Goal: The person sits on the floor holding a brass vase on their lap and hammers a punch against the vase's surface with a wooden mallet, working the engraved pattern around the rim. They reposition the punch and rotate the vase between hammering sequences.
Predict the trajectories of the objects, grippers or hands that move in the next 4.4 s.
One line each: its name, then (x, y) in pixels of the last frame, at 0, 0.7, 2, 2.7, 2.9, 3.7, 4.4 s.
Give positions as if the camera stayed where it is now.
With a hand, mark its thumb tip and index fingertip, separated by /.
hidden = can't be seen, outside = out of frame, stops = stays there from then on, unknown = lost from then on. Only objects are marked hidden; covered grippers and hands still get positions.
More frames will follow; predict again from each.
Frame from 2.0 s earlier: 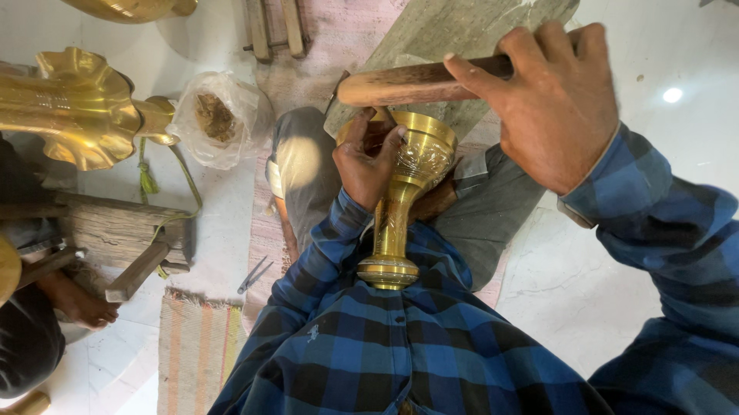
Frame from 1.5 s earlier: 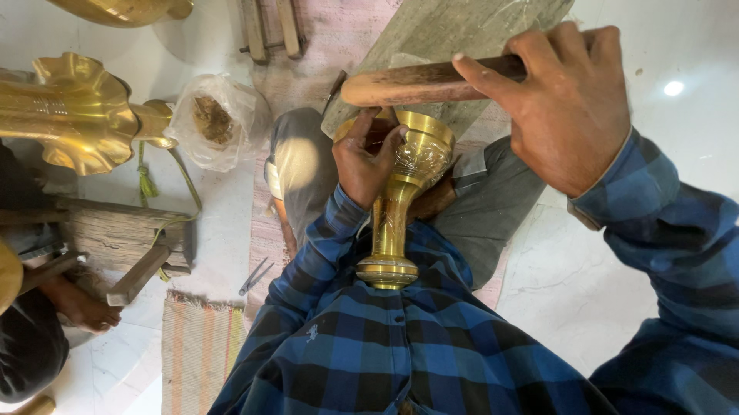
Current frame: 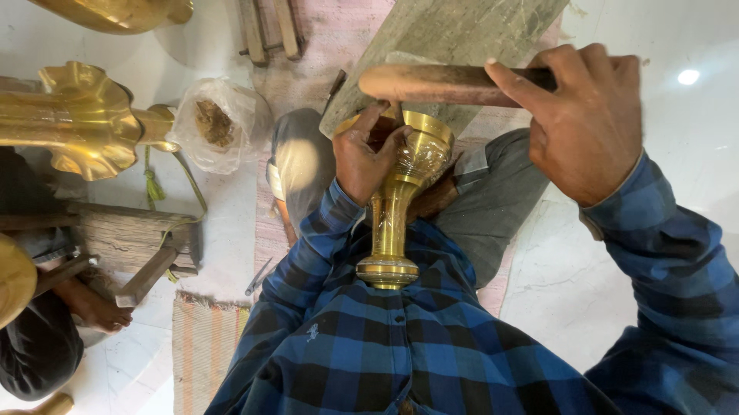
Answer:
wooden mallet stick: (479, 85) (482, 93) (478, 102) (483, 91) (479, 85) (479, 106) (478, 112)
small metal punch: (398, 115) (403, 117) (410, 120) (410, 123) (409, 122) (411, 122) (416, 129)
left hand: (404, 130)/(390, 101) (407, 133)/(397, 103) (410, 137)/(409, 103) (411, 144)/(410, 109) (410, 142)/(407, 107) (411, 140)/(405, 110) (414, 143)/(414, 117)
right hand: (544, 110)/(498, 74) (549, 112)/(505, 80) (547, 128)/(505, 88) (522, 144)/(533, 96) (515, 142)/(528, 87) (532, 134)/(508, 96) (542, 138)/(502, 97)

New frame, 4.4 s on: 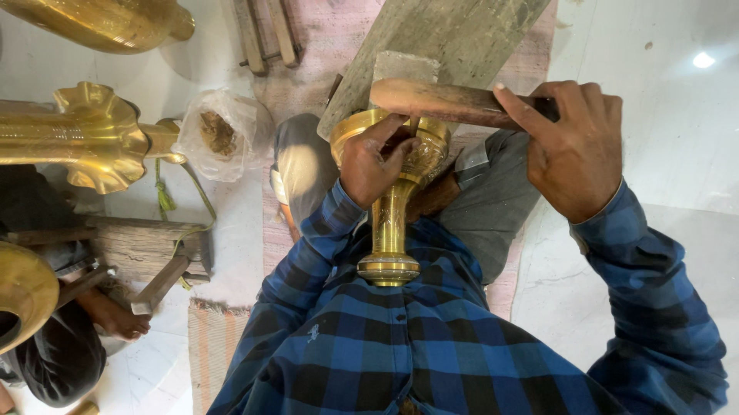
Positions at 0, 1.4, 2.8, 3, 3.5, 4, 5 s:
wooden mallet stick: (473, 106) (506, 80) (513, 121) (497, 126) (471, 136) (477, 122) (499, 11)
small metal punch: (413, 127) (421, 132) (425, 145) (423, 144) (356, 127) (389, 106) (401, 100)
left hand: (413, 141)/(411, 115) (416, 149)/(421, 119) (416, 160)/(426, 136) (417, 158)/(426, 133) (373, 128)/(359, 107) (399, 122)/(391, 91) (410, 121)/(403, 89)
right hand: (541, 128)/(496, 89) (519, 152)/(540, 97) (514, 169)/(541, 124) (521, 172)/(543, 129) (499, 186)/(502, 142) (523, 163)/(512, 117) (540, 79)/(534, 2)

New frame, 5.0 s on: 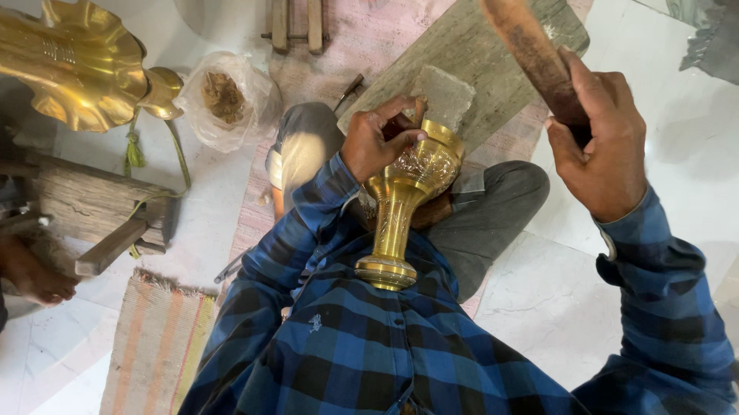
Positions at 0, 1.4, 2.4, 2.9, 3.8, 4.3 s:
wooden mallet stick: (540, 60) (512, 102) (496, 128) (526, 76) (490, 139) (507, 123)
left hand: (422, 136)/(422, 104) (426, 137)/(426, 106) (417, 134)/(409, 95) (420, 138)/(423, 104) stops
right hand: (558, 129)/(574, 62) (572, 139)/(542, 91) (551, 154)/(524, 118) (540, 138)/(554, 76) (535, 179)/(521, 138) (558, 139)/(538, 110)

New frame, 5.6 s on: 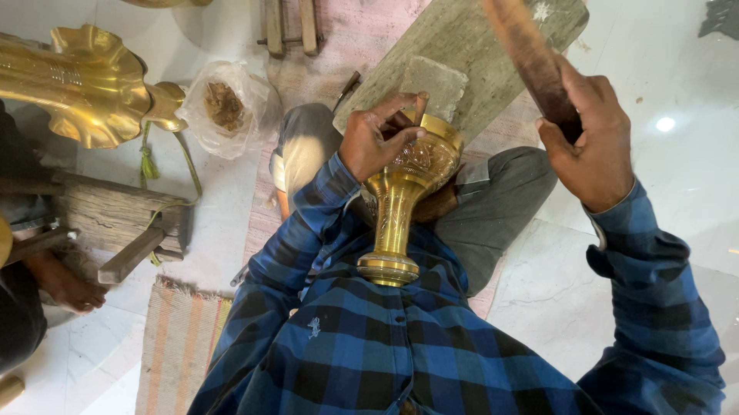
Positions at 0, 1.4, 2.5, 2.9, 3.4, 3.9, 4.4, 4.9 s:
wooden mallet stick: (533, 60) (515, 91) (488, 131) (497, 72) (546, 79) (498, 99) (501, 107) (504, 110)
small metal punch: (419, 111) (422, 125) (410, 126) (409, 125) (421, 128) stops
left hand: (421, 135)/(420, 99) (418, 146)/(425, 108) (416, 141)/(408, 112) (414, 143)/(407, 114) (421, 147)/(421, 113) (419, 147)/(413, 116) (421, 149)/(422, 115) (420, 150)/(416, 118)
right hand: (545, 127)/(563, 63) (548, 149)/(552, 90) (541, 163)/(518, 127) (542, 141)/(547, 80) (546, 140)/(565, 91) (537, 143)/(540, 100) (541, 147)/(547, 98) (551, 153)/(542, 111)

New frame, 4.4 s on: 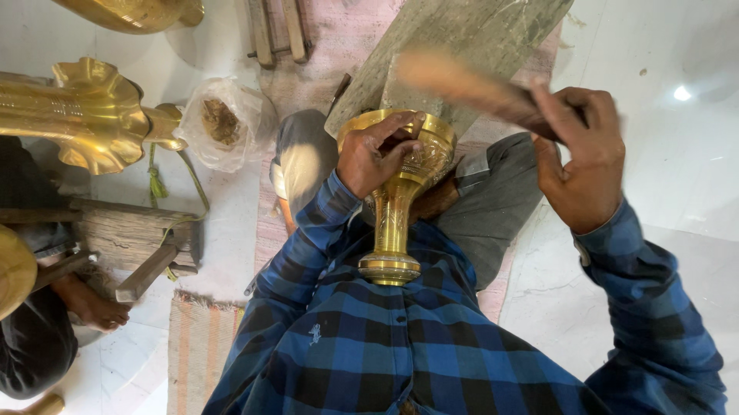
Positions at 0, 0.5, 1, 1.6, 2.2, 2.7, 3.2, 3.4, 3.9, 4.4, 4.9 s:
wooden mallet stick: (491, 95) (496, 97) (489, 122) (498, 122) (507, 128) (487, 146) (482, 125) (497, 118) (479, 116) (483, 116) (475, 122)
small metal punch: (417, 127) (412, 128) (417, 127) (428, 139) (422, 136) (412, 135) (401, 133) (405, 129) (406, 135) (410, 128) (377, 122)
left hand: (417, 145)/(414, 111) (416, 146)/(408, 115) (417, 146)/(414, 113) (420, 154)/(430, 125) (414, 151)/(420, 123) (408, 140)/(408, 129) (407, 143)/(400, 122) (407, 143)/(404, 114) (412, 143)/(405, 123) (413, 144)/(405, 121) (394, 131)/(376, 109)
right hand: (537, 132)/(536, 81) (549, 136)/(535, 94) (550, 154)/(516, 116) (532, 168)/(536, 128) (540, 170)/(544, 124) (537, 190)/(521, 147) (533, 161)/(507, 120) (551, 134)/(519, 102) (546, 132)/(494, 102) (545, 135)/(512, 107) (513, 156)/(496, 117)

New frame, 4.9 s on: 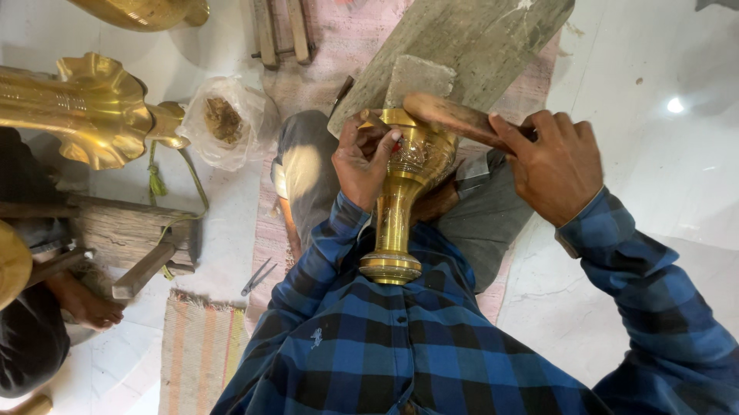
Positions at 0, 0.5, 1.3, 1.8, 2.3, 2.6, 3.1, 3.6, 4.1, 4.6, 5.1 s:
wooden mallet stick: (476, 126) (513, 92) (469, 96) (437, 95) (423, 102) (477, 103) (440, 97) (429, 108) (436, 118) (443, 108) (428, 128)
small metal punch: (379, 124) (381, 129) (382, 134) (383, 138) (387, 140) (386, 139) (385, 137) (385, 139) (386, 140) (387, 142) hidden
left hand: (395, 133)/(378, 111) (399, 137)/(377, 116) (403, 143)/(393, 134) (399, 141)/(392, 133) (403, 142)/(393, 138) (402, 143)/(393, 134) (401, 141)/(392, 137) (402, 143)/(391, 132) (402, 146)/(392, 133) (402, 144)/(391, 132) (401, 155)/(394, 144)
right hand: (512, 160)/(496, 122) (527, 97)/(490, 79) (472, 102)/(429, 84) (499, 111)/(446, 71) (479, 108)/(428, 75) (487, 110)/(454, 86) (501, 109)/(447, 73) (495, 121)/(448, 86) (501, 118)/(451, 96) (512, 125)/(464, 85) (501, 134)/(458, 100)

